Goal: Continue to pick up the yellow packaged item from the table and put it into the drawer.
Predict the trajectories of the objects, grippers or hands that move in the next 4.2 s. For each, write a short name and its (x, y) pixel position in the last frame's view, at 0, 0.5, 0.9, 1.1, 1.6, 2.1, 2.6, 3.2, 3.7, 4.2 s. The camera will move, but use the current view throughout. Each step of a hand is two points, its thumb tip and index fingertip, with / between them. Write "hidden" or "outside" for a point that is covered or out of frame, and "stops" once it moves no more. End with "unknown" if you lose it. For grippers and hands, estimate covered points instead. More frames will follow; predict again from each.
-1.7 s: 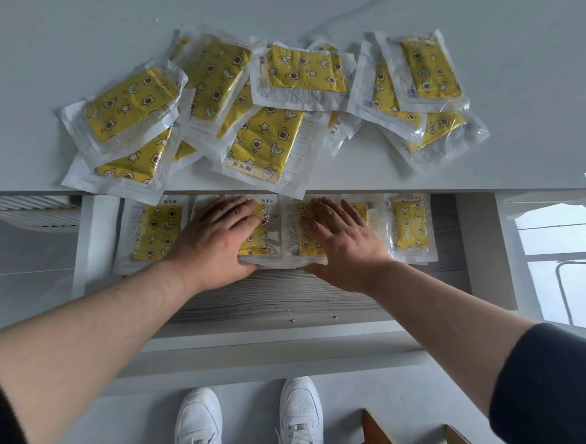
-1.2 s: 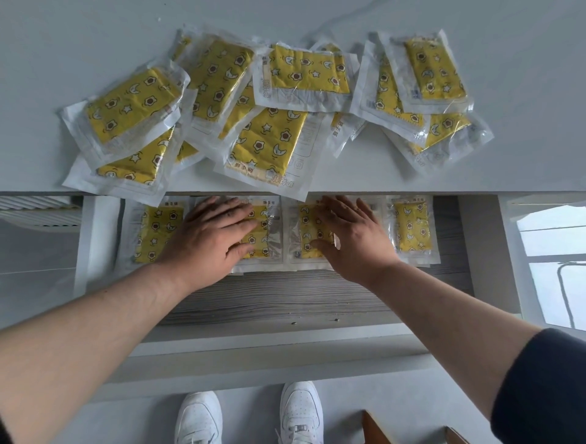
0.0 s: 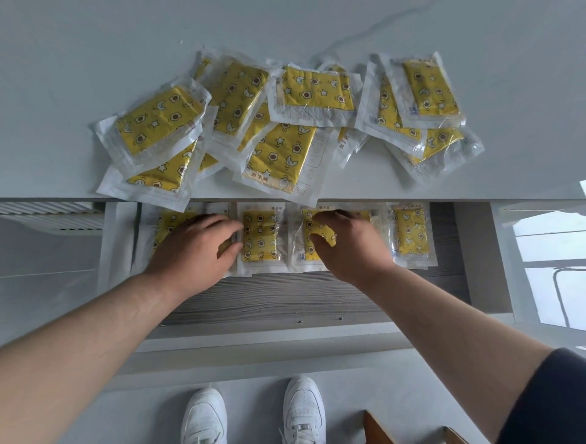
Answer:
yellow patterned packet stack: (159, 136) (159, 136) (159, 136) (159, 136) (169, 118) (170, 142) (179, 168) (144, 168) (44, 165) outside
yellow patterned packet stack: (315, 93) (315, 93) (315, 93) (315, 93) (315, 93) (301, 91) (308, 83) (274, 93) (218, 98) (218, 85)
left hand: (238, 243)/(239, 225) (199, 233)/(205, 233) (73, 138)/(73, 137) (87, 85)/(92, 80) (170, 109)/(129, 91) (174, 131)/(124, 114) (189, 154)/(128, 154) (164, 154)/(145, 150) (53, 151)/(40, 133) outside
right hand: (316, 236)/(315, 225) (302, 231)/(290, 231) (293, 143)/(284, 137) (301, 113)/(293, 108) (320, 62)/(312, 64) (310, 62)/(302, 52) (289, 81)/(320, 62) (273, 70)/(279, 78) (220, 89)/(239, 86) (211, 70)/(213, 61)

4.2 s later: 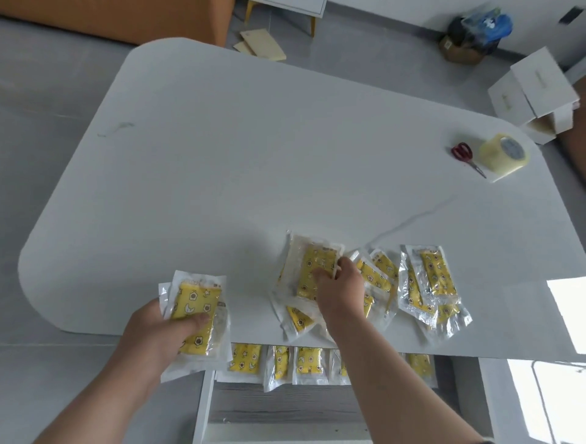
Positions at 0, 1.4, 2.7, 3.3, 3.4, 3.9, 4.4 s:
yellow patterned packet stack: (196, 320) (386, 416) (369, 351) (383, 359) stops
yellow patterned packet stack: (314, 271) (492, 423) (424, 361) (422, 363) (425, 364) (420, 368) (418, 361)
left hand: (210, 317)/(204, 307) (421, 410)/(361, 377) (372, 348)/(351, 335) (385, 364)/(371, 339) (389, 380)/(372, 344) (390, 388)/(390, 341) (387, 385)/(389, 341)
right hand: (318, 273)/(319, 266) (496, 424)/(487, 412) (426, 355)/(432, 354) (427, 359)/(431, 341) (425, 368)/(433, 341) (419, 398)/(416, 340) (406, 383)/(417, 333)

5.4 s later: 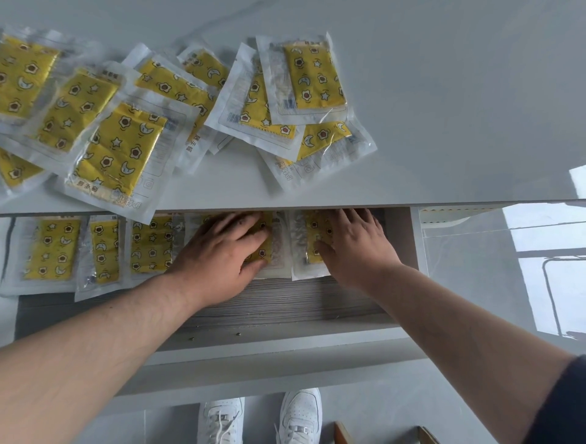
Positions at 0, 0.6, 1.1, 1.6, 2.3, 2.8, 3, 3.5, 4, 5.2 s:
yellow patterned packet stack: (51, 95) (51, 95) (51, 95) (51, 95) (51, 95) (51, 95) (51, 95) (51, 95) (51, 95) (79, 96)
yellow patterned packet: (122, 153) (122, 153) (122, 153) (122, 153) (122, 153) (122, 153) (122, 153) (122, 153) (122, 153) (159, 126)
left hand: (264, 262)/(262, 237) (258, 259)/(263, 235) (254, 255)/(262, 233) (257, 255)/(261, 230) (252, 254)/(260, 221) (246, 264)/(250, 231) (225, 277)/(231, 232) outside outside (97, 103)/(40, 73)
right hand: (319, 240)/(325, 207) (314, 240)/(320, 206) (311, 238)/(321, 204) (315, 252)/(319, 218) (312, 248)/(315, 211) (307, 253)/(315, 214) (296, 254)/(303, 217) (212, 68)/(214, 42) (78, 46)/(95, 55) (140, 127)/(198, 122)

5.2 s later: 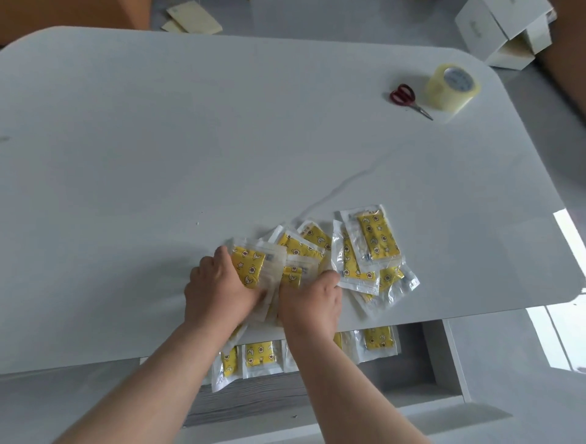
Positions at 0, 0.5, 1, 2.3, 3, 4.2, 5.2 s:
yellow patterned packet stack: (249, 269) (261, 270) (262, 267) (181, 262) (171, 298) (186, 391) (191, 346)
yellow patterned packet: (293, 282) (297, 282) (304, 273) (301, 242) (280, 286) (286, 375) (250, 350)
left hand: (269, 280)/(228, 258) (273, 290)/(239, 275) (278, 269)/(243, 254) (193, 263)/(177, 242) (167, 291)/(169, 284) (182, 382)/(176, 394) (187, 352)/(160, 334)
right hand: (293, 292)/(316, 279) (297, 283)/(301, 279) (314, 271)/(306, 257) (294, 236)/(305, 229) (277, 280)/(278, 270) (283, 376)/(291, 363) (266, 343)/(265, 345)

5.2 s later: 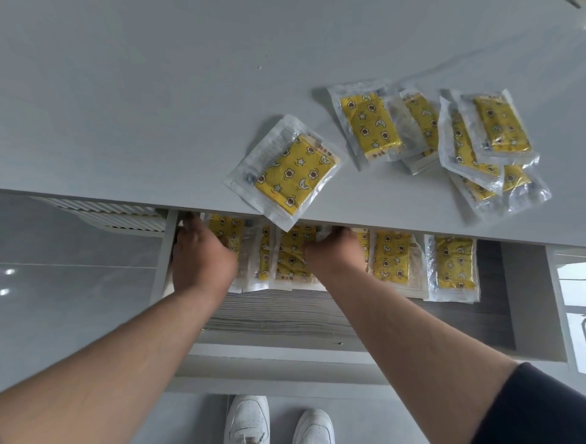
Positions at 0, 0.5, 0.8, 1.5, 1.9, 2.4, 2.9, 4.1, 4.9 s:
yellow patterned packet stack: (224, 240) (224, 245) (222, 250) (215, 247) (213, 247) (214, 249) (214, 248) (212, 247) (216, 254)
yellow patterned packet: (297, 254) (295, 256) (294, 256) (286, 254) (281, 254) (269, 253) (268, 253) (266, 253) (269, 257)
left hand: (220, 241)/(190, 215) (219, 265)/(210, 253) (221, 308)/(219, 246) (216, 290)/(211, 238) (219, 298)/(210, 234) (219, 305)/(209, 236) (229, 290)/(210, 239) (216, 263)/(216, 240) (201, 258)/(196, 225)
right hand: (317, 249)/(318, 247) (294, 275)/(299, 244) (297, 297)/(299, 243) (293, 288)/(295, 241) (284, 290)/(288, 233) (272, 289)/(273, 233) (263, 295)/(276, 225) (272, 263)/(282, 221) (287, 274)/(289, 240)

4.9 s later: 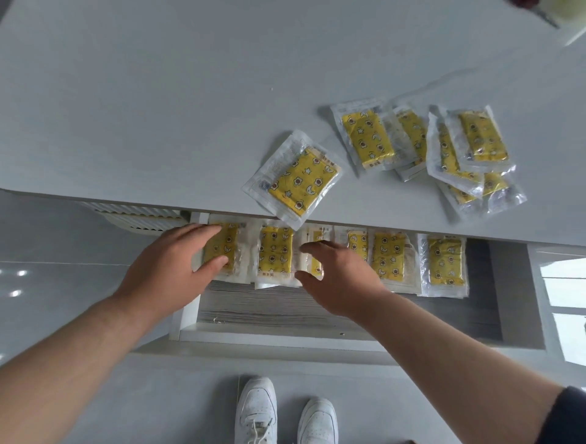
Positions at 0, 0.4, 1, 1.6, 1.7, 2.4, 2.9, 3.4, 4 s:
yellow patterned packet: (299, 179) (299, 179) (300, 184) (294, 182) (303, 171) (342, 155) (350, 156) (344, 156) (310, 146)
yellow patterned packet: (366, 138) (366, 138) (366, 138) (366, 138) (366, 138) (378, 136) (383, 134) (375, 136) (334, 121)
yellow patterned packet stack: (474, 141) (474, 141) (474, 141) (474, 141) (474, 141) (470, 139) (461, 164) (453, 166) (444, 150)
left hand: (222, 254)/(217, 226) (230, 215)/(232, 206) (308, 167)/(277, 167) (328, 167)/(292, 146) (344, 147)/(309, 150) (400, 127)/(339, 120) (400, 128)/(352, 115) (396, 128)/(355, 121) (334, 115)/(342, 101)
right hand: (296, 267)/(297, 239) (352, 236)/(341, 234) (436, 176)/(421, 172) (489, 124)/(474, 129) (500, 120)/(488, 126) (481, 131)/(504, 130) (470, 151)/(481, 159) (466, 165)/(482, 154) (455, 141)/(455, 128)

